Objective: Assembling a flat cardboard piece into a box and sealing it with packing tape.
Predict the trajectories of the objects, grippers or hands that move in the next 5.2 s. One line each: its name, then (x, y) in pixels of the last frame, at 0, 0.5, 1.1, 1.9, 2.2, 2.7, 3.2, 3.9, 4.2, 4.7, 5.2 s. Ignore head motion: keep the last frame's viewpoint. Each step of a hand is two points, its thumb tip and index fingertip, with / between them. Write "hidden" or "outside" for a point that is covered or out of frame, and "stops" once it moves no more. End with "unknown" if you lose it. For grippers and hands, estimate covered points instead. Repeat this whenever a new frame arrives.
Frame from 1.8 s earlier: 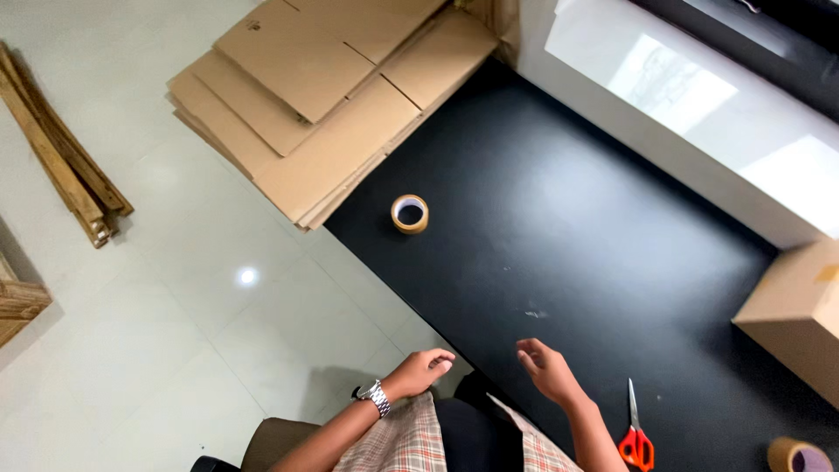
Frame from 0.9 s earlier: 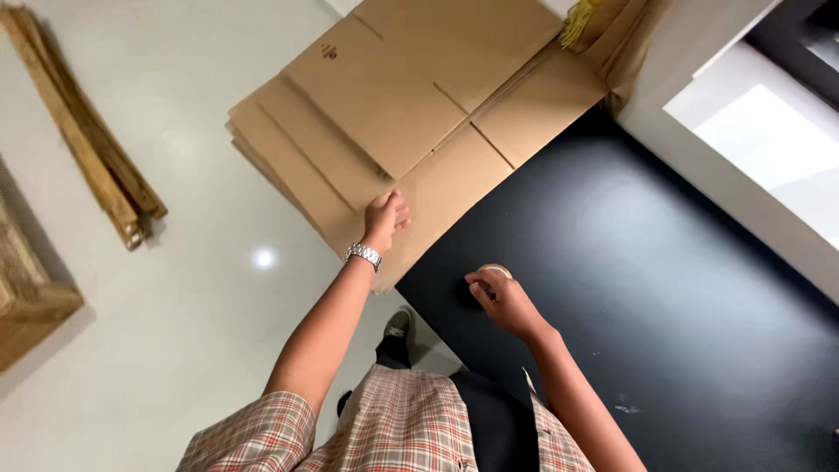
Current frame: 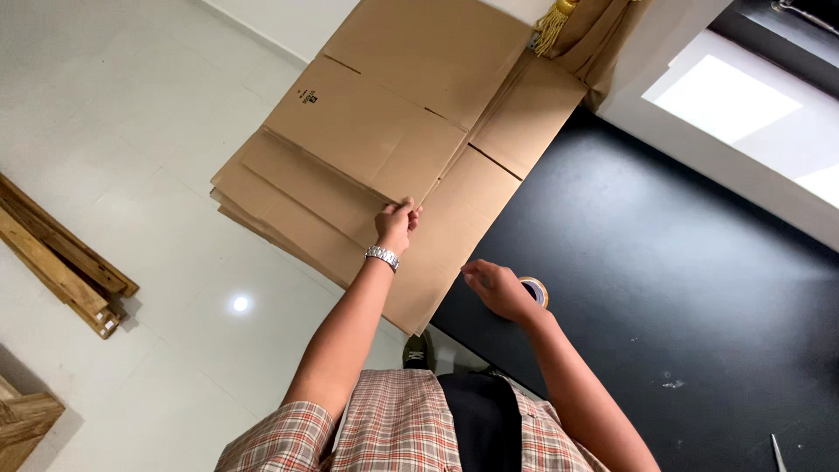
brown cardboard box: (400, 85) (504, 195) (649, 250) (671, 212) (648, 208) (683, 205) (678, 177) (691, 178) (690, 171) (684, 133) (699, 141)
left hand: (411, 196)/(410, 205) (410, 321)/(407, 325) (456, 282)/(447, 274) (500, 281)/(435, 272) (546, 295)/(534, 295) (568, 304)/(565, 305) (617, 266)/(612, 250) (595, 236)/(580, 207) (597, 243)/(588, 240) (525, 207)/(520, 186) (590, 239)/(593, 233)
right hand: (468, 276)/(462, 272) (553, 252)/(553, 263) (653, 293)/(657, 297) (624, 306)/(624, 314) (610, 304)/(607, 315) (622, 319)/(625, 288) (669, 237)/(667, 227) (728, 232)/(731, 215) (714, 189)/(715, 187) (731, 155)/(753, 123) (769, 193)/(780, 150)

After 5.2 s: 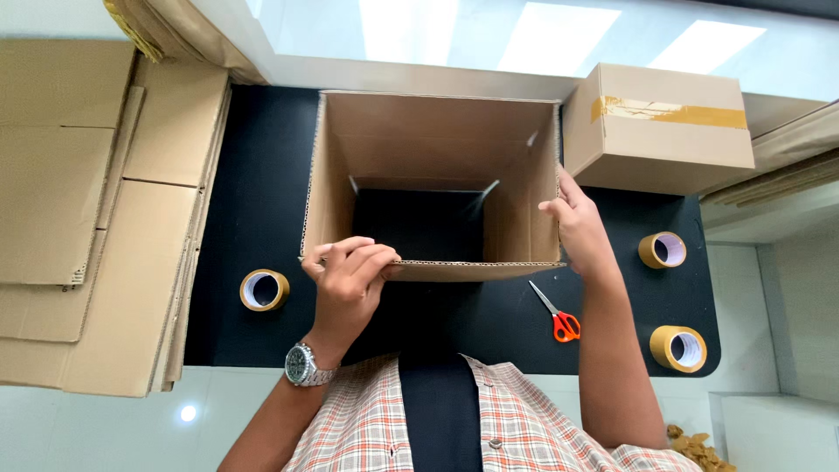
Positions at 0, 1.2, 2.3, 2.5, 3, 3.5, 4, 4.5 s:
brown cardboard box: (435, 187) (431, 196) (425, 201) (428, 202) (437, 202) (435, 205) (430, 207) (427, 218)
left hand: (399, 263)/(398, 259) (276, 242)/(353, 229) (249, 232)/(335, 231) (339, 234)/(340, 197) (391, 287)/(400, 228) (424, 234)/(397, 216) (430, 293)/(416, 220) (404, 259)/(400, 232)
right hand: (542, 198)/(549, 156) (512, 234)/(540, 198) (471, 288)/(466, 254) (543, 224)/(532, 210) (507, 242)/(506, 231) (509, 221)/(503, 216) (501, 166)/(507, 139) (467, 200)/(493, 172)

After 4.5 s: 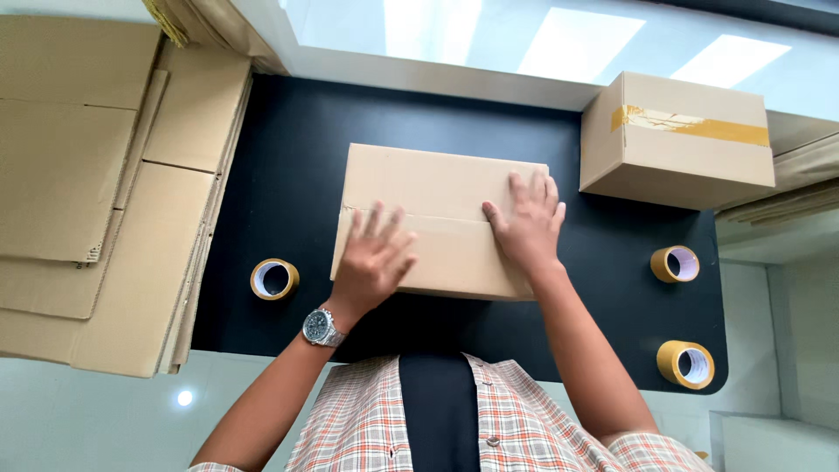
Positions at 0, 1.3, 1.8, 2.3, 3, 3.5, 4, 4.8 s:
brown cardboard box: (443, 220) (446, 227) (453, 223) (456, 232) stops
roll of brown packing tape: (274, 279) (274, 279) (267, 264) (296, 208) (420, 219) (425, 228) (424, 242) (422, 241)
left hand: (419, 261)/(416, 233) (351, 206)/(355, 183) (261, 267)/(252, 269) (327, 216)/(325, 211) (419, 242)/(430, 259) (390, 203)/(398, 199) (425, 223)/(428, 222) (425, 222)/(416, 223)
right hand: (484, 205)/(511, 178) (405, 247)/(408, 208) (407, 243)/(413, 203) (413, 251)/(418, 212) (432, 254)/(437, 210) (440, 259)/(437, 241) (433, 263)/(431, 238) (430, 262)/(429, 239)

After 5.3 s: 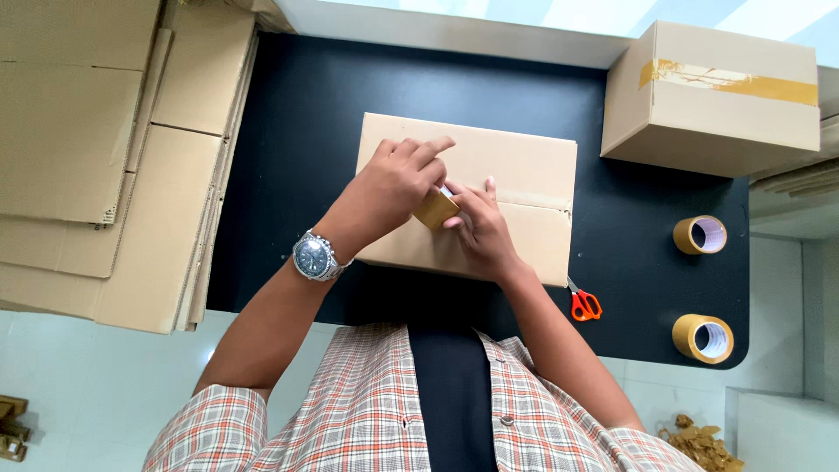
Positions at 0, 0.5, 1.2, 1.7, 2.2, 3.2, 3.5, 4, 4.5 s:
brown cardboard box: (465, 198) (463, 203) (464, 203) (465, 204) (456, 199) (465, 200) (454, 201) (473, 213) (484, 218)
roll of brown packing tape: (437, 206) (436, 212) (454, 214) (455, 213) (449, 206) (430, 182) (423, 185) (418, 185) (427, 182)
left hand: (441, 185)/(431, 182) (432, 182)/(431, 193) (426, 191)/(427, 206) (436, 197)/(440, 185) (420, 184)/(418, 175) (398, 157)/(394, 160) (391, 173)/(385, 167) (382, 166)/(382, 163) (376, 173)/(378, 173)
right hand: (443, 228)/(443, 205) (450, 227)/(444, 207) (470, 216)/(466, 204) (468, 211)/(466, 195) (462, 201)/(450, 202) (436, 249)/(470, 158) (436, 205)/(453, 162) (438, 212)/(432, 151) (439, 200)/(440, 152)

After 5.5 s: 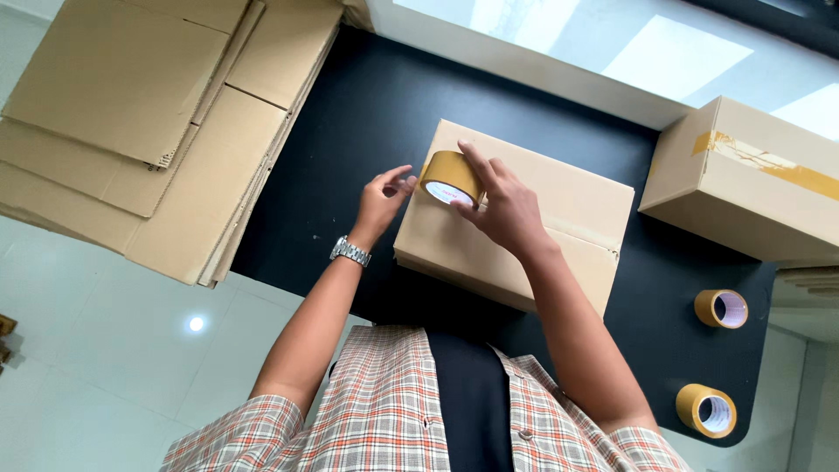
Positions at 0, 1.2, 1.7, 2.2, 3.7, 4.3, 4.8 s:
brown cardboard box: (515, 219) (522, 208) (510, 204) (508, 202) (490, 206) stops
roll of brown packing tape: (452, 180) (535, 199) (514, 196) (608, 209) (653, 230) (654, 223) (635, 231)
left hand: (419, 179)/(411, 169) (441, 131)/(430, 115) (414, 163)/(409, 164) (405, 160)/(406, 181) (474, 177)/(464, 138) (488, 181)/(464, 139) (483, 182)/(458, 142)
right hand: (457, 205)/(464, 139) (560, 216)/(560, 178) (521, 212)/(541, 192) (622, 201)/(629, 186) (667, 214)/(684, 184) (658, 227)/(660, 221) (658, 257)/(726, 244)

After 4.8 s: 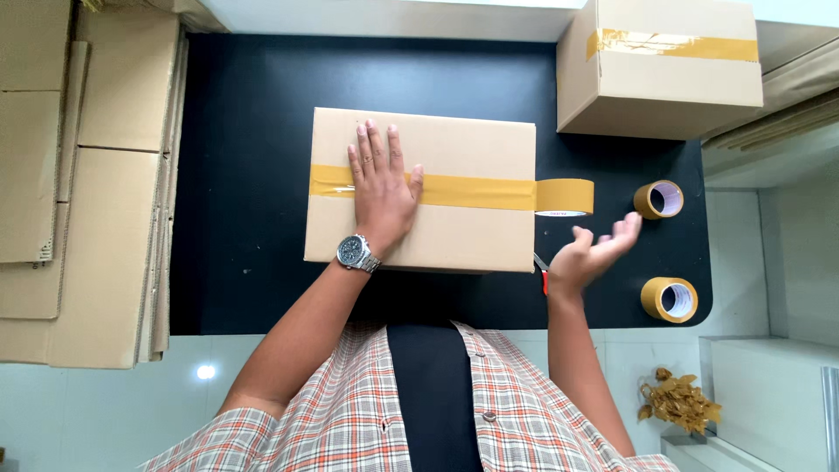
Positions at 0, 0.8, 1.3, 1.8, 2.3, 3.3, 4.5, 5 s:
brown cardboard box: (422, 190) (407, 198) (413, 209) (419, 211) (416, 217) (402, 212) (335, 242) (335, 242)
roll of brown packing tape: (565, 198) (565, 198) (565, 198) (565, 198) (557, 217) (530, 213) (469, 223) (493, 152)
orange-handled scissors: (543, 273) (543, 273) (543, 273) (543, 273) (543, 273) (553, 283) (466, 287) (503, 291)
left hand: (419, 167)/(393, 128) (290, 185)/(277, 166) (302, 185)/(319, 204) (334, 194)/(326, 163) (478, 242)/(492, 199) (497, 229)/(512, 207) (479, 206)/(472, 207) (469, 148)/(478, 139)
right hand: (581, 233)/(635, 217) (312, 265)/(340, 199) (447, 234)/(456, 201) (551, 229)/(560, 229) (531, 227)/(532, 226) (549, 296)/(558, 287) (446, 278)/(449, 296) (506, 304)/(516, 296)

